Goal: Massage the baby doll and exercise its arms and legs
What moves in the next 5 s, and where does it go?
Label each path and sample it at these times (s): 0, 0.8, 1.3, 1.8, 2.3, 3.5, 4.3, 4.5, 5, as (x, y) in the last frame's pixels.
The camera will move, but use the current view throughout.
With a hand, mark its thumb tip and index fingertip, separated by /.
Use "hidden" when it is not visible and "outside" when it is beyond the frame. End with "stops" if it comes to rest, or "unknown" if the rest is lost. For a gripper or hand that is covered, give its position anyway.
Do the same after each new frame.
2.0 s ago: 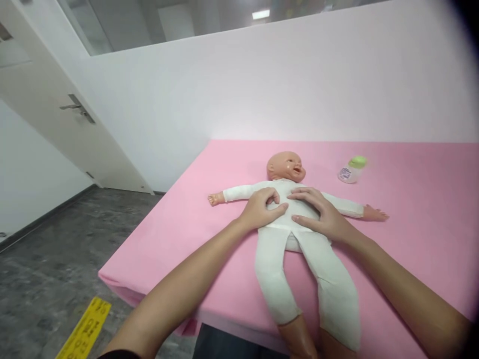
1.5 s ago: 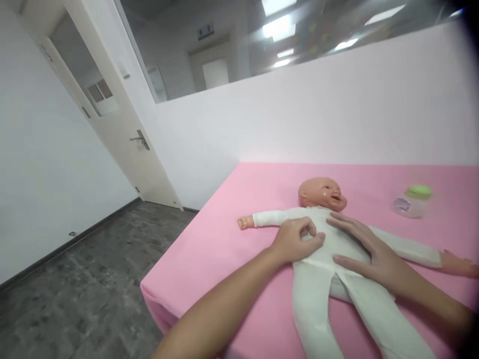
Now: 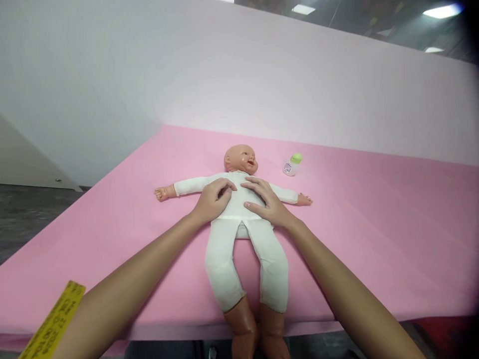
left hand: (229, 191)/(236, 191) (229, 193)/(231, 193) (229, 190)/(231, 191) (229, 187)/(231, 188) (229, 187)/(231, 190) (236, 193)/(240, 185) (233, 194)/(225, 200) (229, 191)/(221, 199) (213, 184)/(214, 176)
right hand: (245, 204)/(241, 185) (243, 198)/(236, 187) (240, 208)/(237, 185) (238, 206)/(237, 183) (238, 206)/(237, 184) (244, 201)/(239, 186) (243, 205)/(240, 191) (243, 202)/(240, 189) (261, 184)/(258, 179)

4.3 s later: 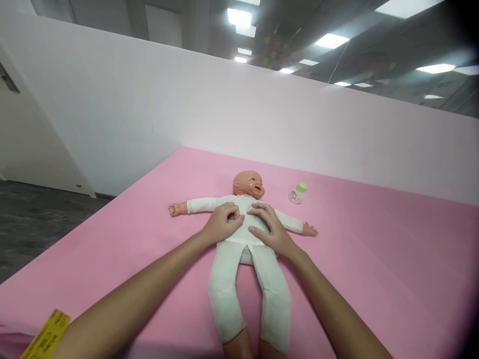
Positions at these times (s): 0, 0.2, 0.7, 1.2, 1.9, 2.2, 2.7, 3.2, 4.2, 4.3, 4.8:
left hand: (242, 217)/(234, 221) (239, 214)/(230, 220) (224, 205)/(225, 198) (224, 204)/(224, 199) (216, 195)/(216, 194) (219, 197)/(216, 204) (220, 198)/(199, 177) (222, 197)/(206, 182) (223, 198)/(222, 187) (221, 197)/(223, 188) (219, 195)/(224, 184)
right hand: (250, 228)/(249, 214) (251, 226)/(249, 212) (269, 210)/(266, 204) (273, 209)/(271, 213) (279, 211)/(274, 215) (282, 205)/(279, 214) (278, 205)/(301, 192) (276, 208)/(278, 200) (282, 209)/(285, 199) (280, 208)/(285, 198) (273, 211)/(271, 198)

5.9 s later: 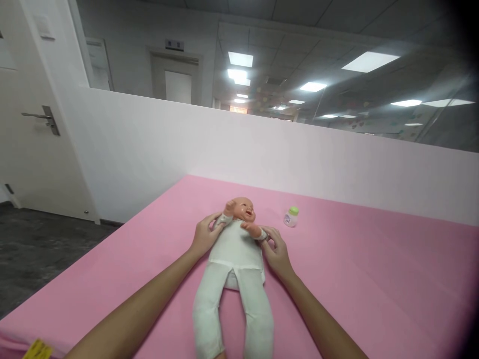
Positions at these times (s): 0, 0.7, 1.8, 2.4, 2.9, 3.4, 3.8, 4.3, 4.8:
left hand: (223, 223)/(225, 215) (221, 222)/(219, 215) (224, 224)/(227, 217) (218, 217)/(213, 209) (224, 228)/(229, 219) (222, 223)/(221, 212) (222, 225)/(226, 218) (221, 228)/(226, 222) (220, 220)/(217, 212)
right hand: (262, 238)/(258, 229) (270, 230)/(268, 227) (262, 239)/(259, 231) (269, 232)/(269, 226) (261, 243)/(257, 232) (269, 233)/(270, 223) (264, 239)/(261, 228) (262, 241)/(257, 233) (267, 233)/(268, 226)

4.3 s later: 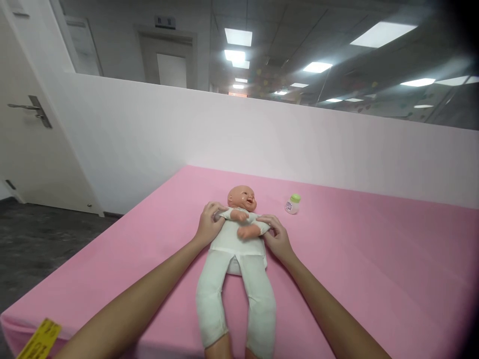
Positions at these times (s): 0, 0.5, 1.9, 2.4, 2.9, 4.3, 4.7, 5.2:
left hand: (221, 217)/(227, 211) (220, 208)/(217, 202) (222, 212)/(222, 205) (222, 216)/(225, 210) (217, 206)/(213, 205) (222, 210)/(220, 202) (223, 214)/(225, 208) (219, 207)/(216, 204)
right hand: (263, 228)/(258, 221) (268, 220)/(269, 214) (265, 224)/(263, 215) (263, 231)/(257, 222) (272, 219)/(270, 214) (272, 218)/(272, 212) (263, 228)/(260, 219) (271, 220)/(271, 214)

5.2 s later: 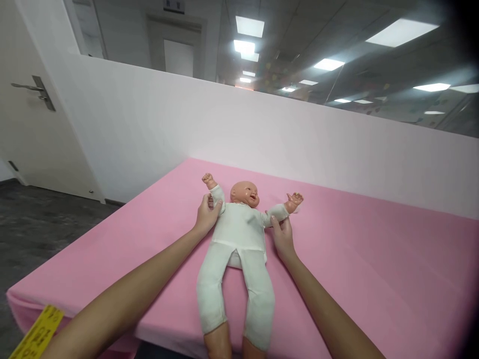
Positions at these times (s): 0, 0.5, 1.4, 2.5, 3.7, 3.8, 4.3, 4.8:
left hand: (222, 201)/(218, 198) (225, 206)/(229, 198) (221, 202)/(218, 195) (224, 209)/(229, 205) (222, 200)/(217, 195) (223, 201)/(219, 193) (224, 206)/(225, 198) (226, 207)/(231, 197)
right hand: (273, 216)/(273, 211) (271, 217)/(270, 209) (272, 217)/(275, 208) (263, 227)/(257, 214) (272, 217)/(273, 213) (268, 219)/(269, 214) (266, 222)/(267, 212) (266, 223)/(263, 214)

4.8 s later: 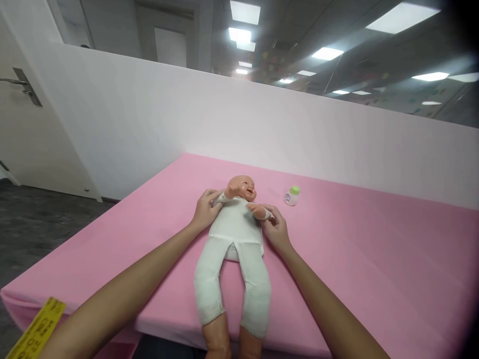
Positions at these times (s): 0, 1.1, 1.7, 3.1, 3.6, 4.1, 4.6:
left hand: (222, 202)/(227, 191) (219, 198)/(217, 186) (221, 203)/(224, 200) (221, 204)/(229, 198) (222, 200)/(222, 193) (219, 197)/(218, 192) (220, 197)/(217, 190)

